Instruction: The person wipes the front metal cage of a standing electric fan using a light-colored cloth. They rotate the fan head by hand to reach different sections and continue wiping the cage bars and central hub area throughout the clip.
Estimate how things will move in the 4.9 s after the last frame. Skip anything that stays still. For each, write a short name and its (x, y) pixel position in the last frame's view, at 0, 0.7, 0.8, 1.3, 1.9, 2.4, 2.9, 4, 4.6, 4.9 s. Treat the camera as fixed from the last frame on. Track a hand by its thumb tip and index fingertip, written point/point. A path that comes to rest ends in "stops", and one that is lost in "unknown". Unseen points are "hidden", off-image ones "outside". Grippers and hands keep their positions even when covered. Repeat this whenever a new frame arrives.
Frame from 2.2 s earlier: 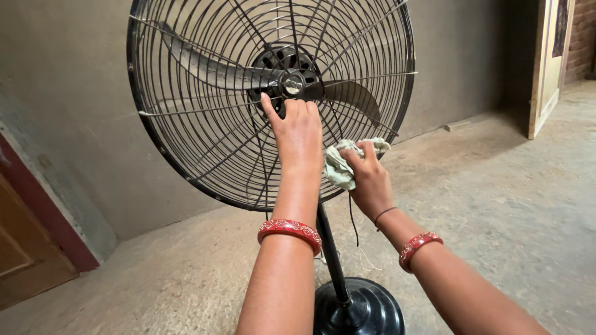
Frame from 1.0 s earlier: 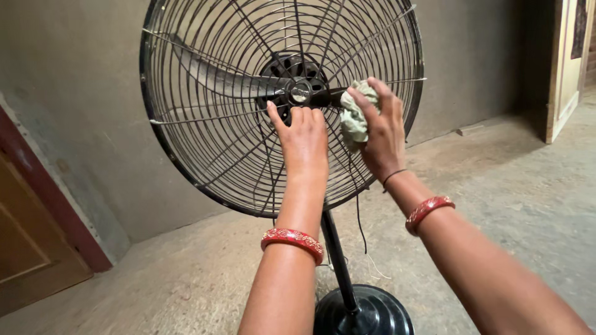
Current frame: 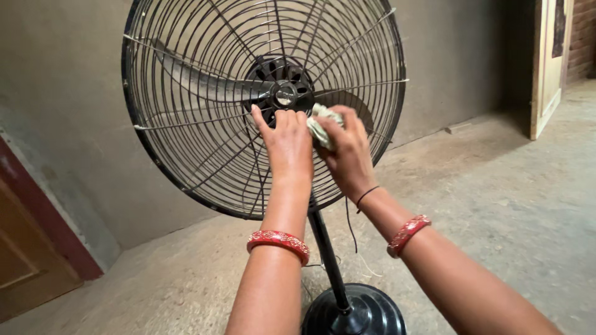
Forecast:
light green cloth: (321, 126) (330, 157) (332, 163) (341, 173) (322, 110) (353, 126) (394, 163) (359, 121) (309, 104) (306, 101)
left hand: (297, 135)/(297, 125) (298, 128)/(298, 123) (297, 129)/(298, 123) (295, 130)/(297, 122) (295, 134)/(297, 124) (295, 129)/(297, 124) (294, 128)/(296, 123) (293, 130)/(296, 127) (296, 134)/(294, 120) (303, 155)/(296, 122)
right hand: (320, 142)/(320, 117) (331, 169)/(330, 152) (335, 174)/(332, 157) (344, 186)/(340, 170) (323, 131)/(325, 108) (354, 134)/(359, 117) (397, 163)/(402, 150) (351, 134)/(352, 116) (313, 119)/(312, 95) (308, 119)/(302, 94)

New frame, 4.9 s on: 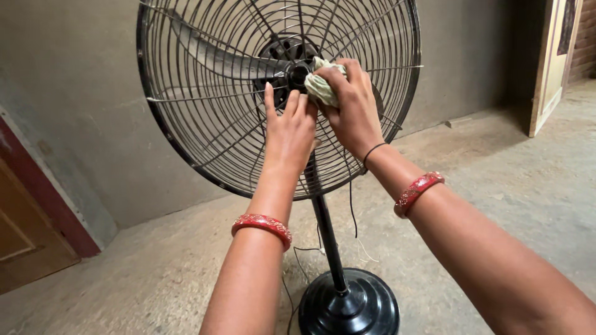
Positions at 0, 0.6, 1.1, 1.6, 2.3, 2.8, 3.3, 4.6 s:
light green cloth: (321, 83) (285, 90) (293, 93) (266, 118) (279, 97) (254, 150) (255, 145) (248, 170)
black pedestal fan: (292, 75) (290, 79) (297, 77) (299, 72) (286, 70) (284, 84) (279, 87) (279, 82)
left hand: (314, 138)/(308, 105) (225, 126)/(158, 93) (231, 132)/(148, 124) (232, 131)/(155, 126) (219, 144)/(172, 147) (206, 155)/(185, 151) (201, 157)/(185, 151) (200, 161)/(197, 153)
right hand: (322, 101)/(319, 75) (279, 104)/(296, 72) (289, 112)/(298, 79) (282, 125)/(268, 111) (281, 108)/(280, 90) (263, 155)/(244, 143) (260, 153)/(244, 137) (260, 174)/(245, 163)

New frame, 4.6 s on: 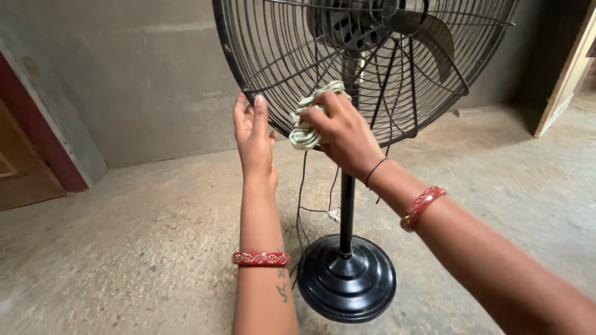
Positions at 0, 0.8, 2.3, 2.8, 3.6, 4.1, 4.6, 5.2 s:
light green cloth: (309, 119) (314, 112) (337, 70) (286, 98) (335, 72) (302, 77) (267, 99) (306, 86)
left hand: (258, 100)/(245, 94) (261, 101)/(251, 95) (256, 107)/(242, 98) (240, 110)/(243, 104) (241, 113)/(250, 103) (249, 111)/(251, 105) (244, 114)/(250, 105) (244, 113)/(252, 107)
right hand: (319, 125)/(311, 110) (321, 124)/(312, 102) (345, 75)/(332, 58) (291, 100)/(278, 85) (346, 75)/(334, 52) (326, 81)/(313, 60) (282, 102)/(268, 88) (324, 90)/(311, 72)

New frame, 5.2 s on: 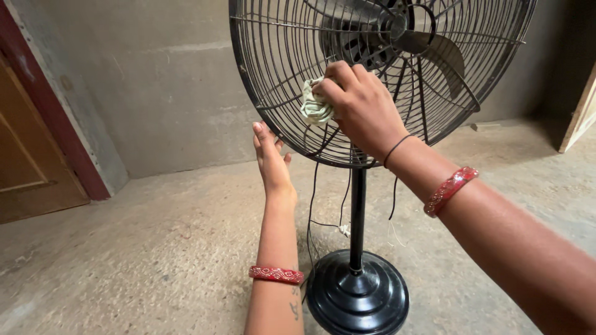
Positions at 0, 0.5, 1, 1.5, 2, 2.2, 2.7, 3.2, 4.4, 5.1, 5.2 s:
light green cloth: (318, 102) (312, 100) (268, 117) (312, 99) (347, 78) (323, 92) (273, 117) (293, 111) (307, 111) (298, 108) (294, 111)
left hand: (257, 128)/(265, 121) (258, 127)/(264, 122) (253, 128)/(267, 118) (249, 128)/(265, 120) (251, 129)/(268, 120) (252, 127)/(264, 122) (261, 128)/(266, 121) (274, 129)/(270, 122) stops
right hand: (334, 106)/(322, 89) (326, 112)/(316, 89) (282, 126)/(271, 112) (330, 100)/(315, 88) (355, 91)/(349, 67) (338, 106)/(328, 84) (288, 124)/(279, 110) (307, 113)/(292, 101) (318, 123)/(316, 108) (303, 123)/(301, 99) (303, 125)/(297, 98)

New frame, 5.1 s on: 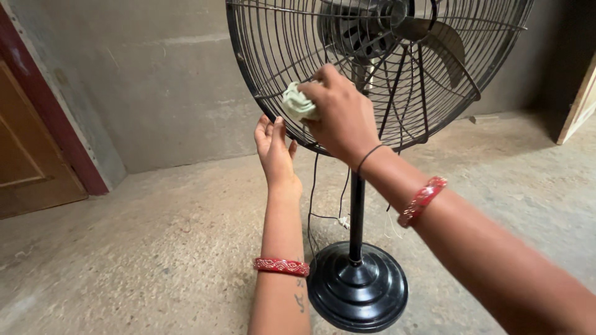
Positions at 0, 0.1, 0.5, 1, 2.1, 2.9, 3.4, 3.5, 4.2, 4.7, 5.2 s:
light green cloth: (299, 101) (295, 104) (313, 124) (284, 109) (296, 119) (288, 113) (310, 132) (303, 126) (306, 137) (293, 123) (304, 138)
left hand: (279, 120)/(269, 113) (278, 119)/(268, 113) (278, 121)/(270, 114) (276, 121)/(271, 115) (273, 122)/(272, 116) (274, 120)/(274, 115) (272, 121)/(273, 116) (272, 122)/(272, 117) (258, 123)/(272, 118) stops
right hand: (304, 116)/(302, 92) (305, 119)/(299, 91) (323, 137)/(314, 113) (293, 128)/(285, 96) (299, 135)/(296, 105) (295, 129)/(288, 100) (316, 145)/(306, 124) (305, 140)/(300, 116) (311, 139)/(300, 129) (303, 136)/(288, 115) (312, 142)/(298, 131)

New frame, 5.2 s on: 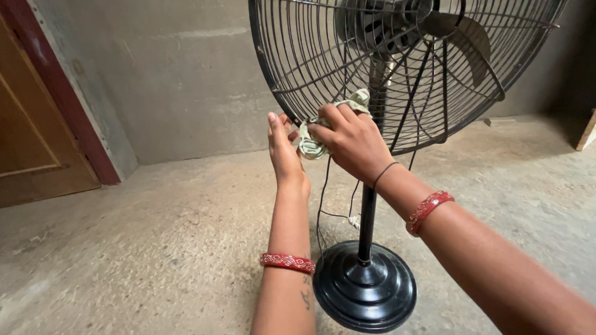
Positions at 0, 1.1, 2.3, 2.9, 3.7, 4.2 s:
light green cloth: (318, 135) (375, 61) (334, 133) (382, 79) (348, 115) (333, 128)
left hand: (272, 120)/(286, 117) (298, 120)/(287, 115) (307, 124)/(295, 116) (312, 128)/(295, 116) (290, 121)/(296, 117) (289, 122)/(295, 117)
right hand: (325, 139)/(312, 128) (387, 63)/(378, 51) (340, 146)/(323, 135) (381, 92)/(372, 83) (351, 136)/(342, 121) (326, 159)/(320, 155)

